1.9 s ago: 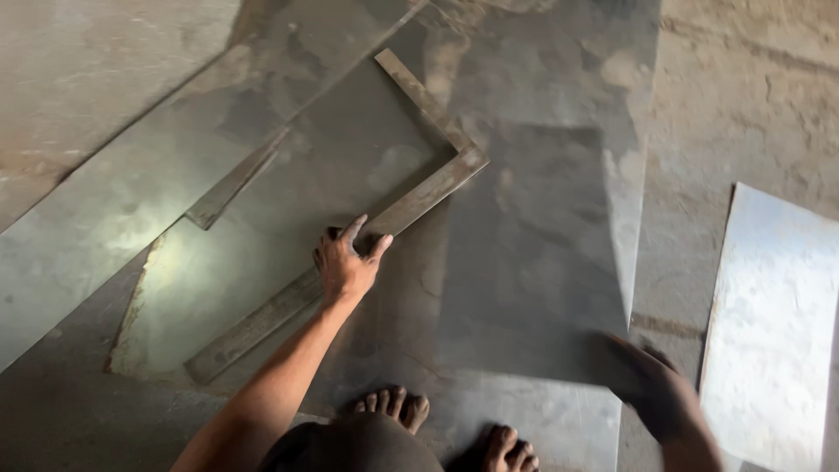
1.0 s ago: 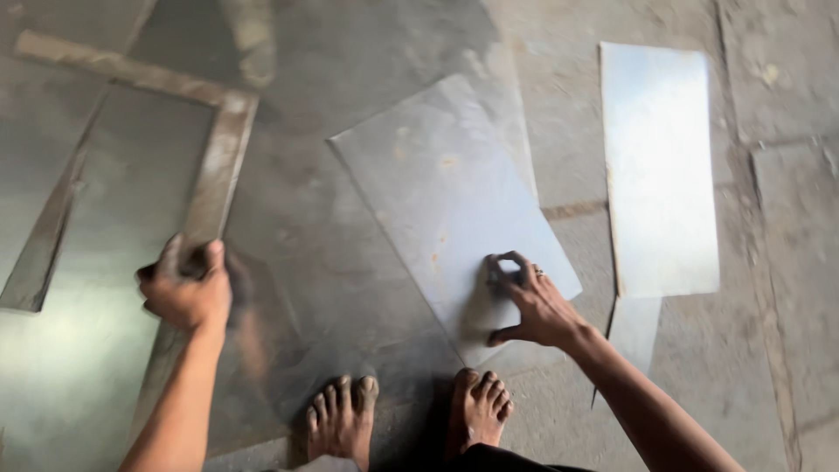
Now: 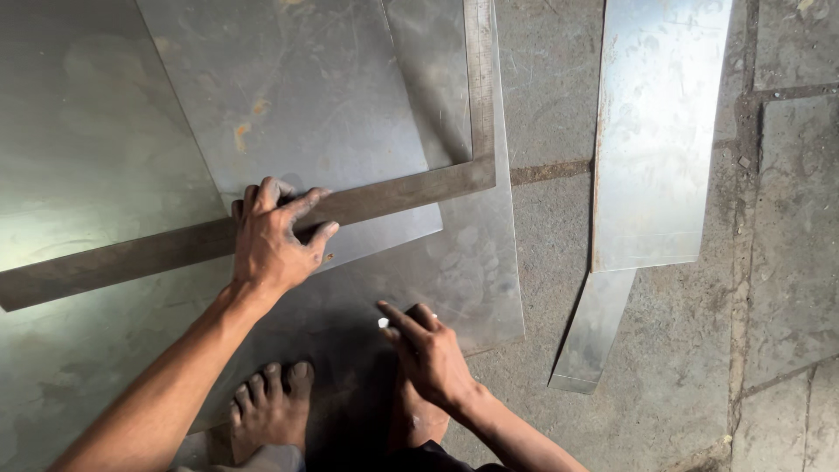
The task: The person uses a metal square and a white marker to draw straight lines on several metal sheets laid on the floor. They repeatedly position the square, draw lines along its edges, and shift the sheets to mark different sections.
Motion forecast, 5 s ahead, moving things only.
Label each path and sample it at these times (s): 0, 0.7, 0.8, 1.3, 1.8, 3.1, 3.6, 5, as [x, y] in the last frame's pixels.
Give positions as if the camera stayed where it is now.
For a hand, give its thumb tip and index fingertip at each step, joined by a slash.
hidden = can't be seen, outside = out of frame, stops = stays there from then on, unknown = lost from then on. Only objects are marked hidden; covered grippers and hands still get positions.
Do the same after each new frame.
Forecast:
L-shaped metal square: [343, 207] [353, 208] [353, 208] [346, 210] [341, 202] outside [258, 156] [358, 221]
rust-spotted rectangular metal sheet: [295, 98] [295, 98] [295, 98] [295, 98] [298, 104] [409, 218] [386, 157] [324, 89]
small white-tipped marker: [384, 323] [401, 305] [399, 304] [428, 277] [457, 271] hidden hidden hidden
left hand: [335, 232]/[326, 194] [345, 236]/[334, 196] [345, 235]/[335, 198] [342, 237]/[333, 200] [335, 220]/[310, 199] [4, 198]/outside [239, 214]/[200, 196] [352, 246]/[342, 211]
right hand: [388, 333]/[381, 300] [398, 311]/[396, 291] [396, 309]/[395, 290] [414, 280]/[416, 265] [430, 261]/[417, 259] unknown

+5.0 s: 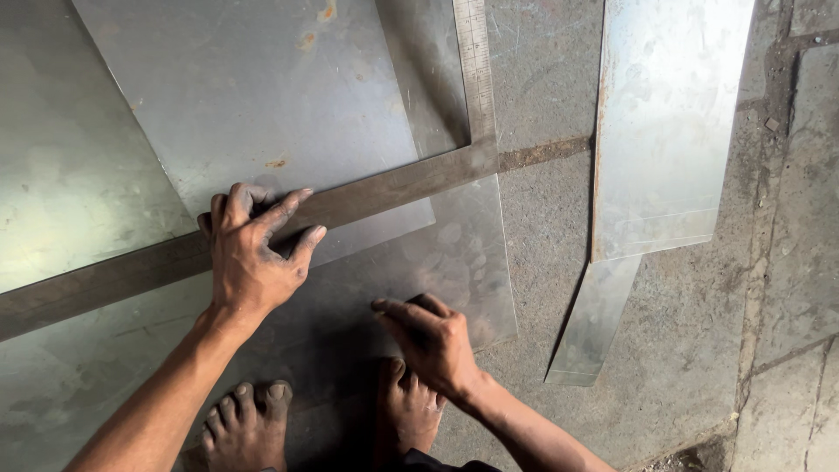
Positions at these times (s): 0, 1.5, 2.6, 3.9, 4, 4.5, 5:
L-shaped metal square: [328, 207] [249, 224] [265, 219] [269, 107] [277, 111] [279, 107] [262, 109]
small white-tipped marker: hidden [340, 175] [270, 246] hidden hidden [391, 104] [387, 193]
left hand: [321, 234]/[308, 197] [214, 260]/[199, 217] [238, 248]/[230, 206] [260, 138]/[244, 90] [260, 140]/[246, 94] [267, 139]/[250, 92] [254, 138]/[233, 94]
right hand: [385, 322]/[380, 302] [327, 218]/[351, 170] [281, 257]/[275, 240] [343, 381]/[345, 377] [352, 361]/[352, 359] [400, 122]/[393, 101] [372, 219]/[384, 205]

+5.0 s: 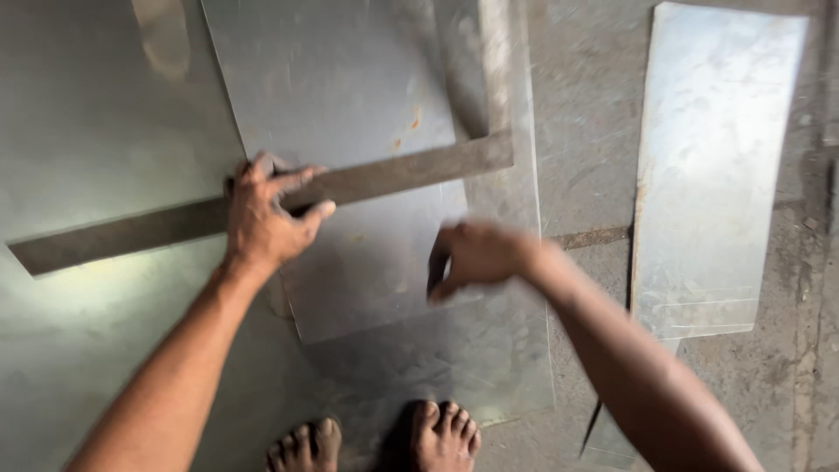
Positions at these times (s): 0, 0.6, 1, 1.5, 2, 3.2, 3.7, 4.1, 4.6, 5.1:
L-shaped metal square: [343, 185] [288, 186] [293, 182] [299, 184] [301, 182] [284, 332] [291, 324] [287, 330] [307, 325] [333, 327]
small white-tipped marker: [444, 264] [432, 359] [405, 312] [369, 247] [322, 205] [399, 310] [405, 304] [402, 307] [498, 249] [431, 131]
left hand: [333, 208]/[323, 172] [267, 209]/[256, 172] [272, 207]/[259, 172] [288, 206]/[277, 168] [296, 205]/[289, 168] [247, 362]/[217, 327] [249, 358]/[220, 324] [249, 360]/[221, 327] [350, 304]/[334, 248] [440, 285]/[422, 197]
right hand: [427, 286]/[438, 274] [417, 372]/[418, 364] [410, 373]/[412, 365] [352, 253]/[353, 241] [327, 217]/[325, 202] [406, 328]/[405, 288] [410, 322]/[411, 283] [409, 327]/[409, 286] [495, 272]/[497, 245] [447, 169]/[442, 132]

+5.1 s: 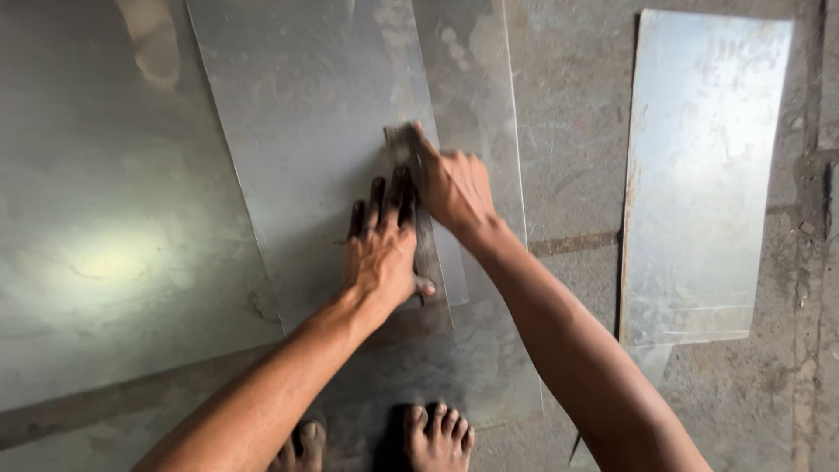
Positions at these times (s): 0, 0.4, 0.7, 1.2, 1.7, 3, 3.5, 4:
L-shaped metal square: [315, 347] [308, 352] [284, 350] [310, 347] [238, 386] [225, 385] [222, 388] [229, 380]
rust-spotted rectangular metal sheet: [328, 151] [328, 151] [325, 158] [358, 132] [388, 126] stops
small white-tipped marker: [416, 127] [458, 302] [399, 326] hidden hidden [321, 353] stops
left hand: [429, 296]/[407, 202] [431, 292]/[406, 183] [306, 319]/[274, 200] [372, 304]/[327, 206] [180, 432]/[128, 394] [188, 422]/[143, 397] [190, 420]/[139, 399] [191, 417]/[149, 390]
right hand: [435, 168]/[427, 128] [470, 343]/[465, 299] [418, 351]/[410, 315] [430, 328]/[429, 292] [369, 357]/[355, 327] [335, 364]/[322, 325] stops

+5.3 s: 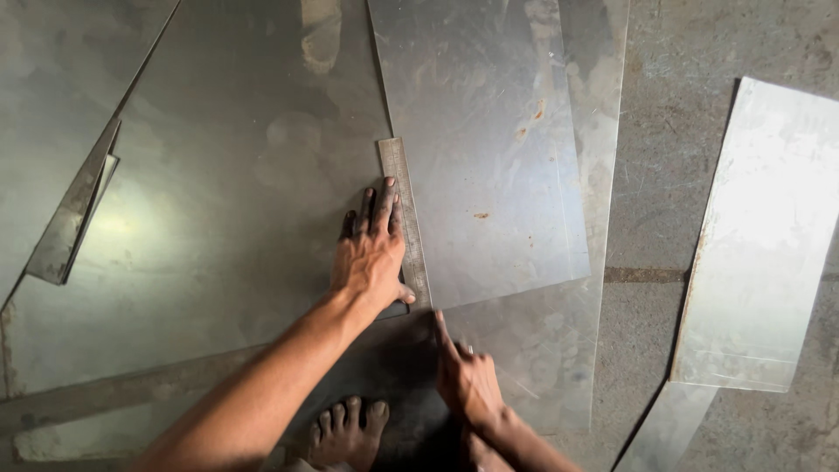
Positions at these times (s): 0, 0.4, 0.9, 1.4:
L-shaped metal square: [308, 347] [304, 369] [306, 395] [380, 457]
rust-spotted rectangular metal sheet: [478, 147] [478, 147] [467, 172] [378, 215]
small white-tipped marker: [438, 313] [364, 345] [351, 376] hidden
left hand: [411, 302]/[390, 194] [379, 206]/[382, 162] [422, 137]/[453, 89] [372, 248]/[317, 182]
right hand: [445, 339]/[438, 293] [402, 374]/[379, 328] [387, 402]/[369, 361] [496, 466]/[488, 436]

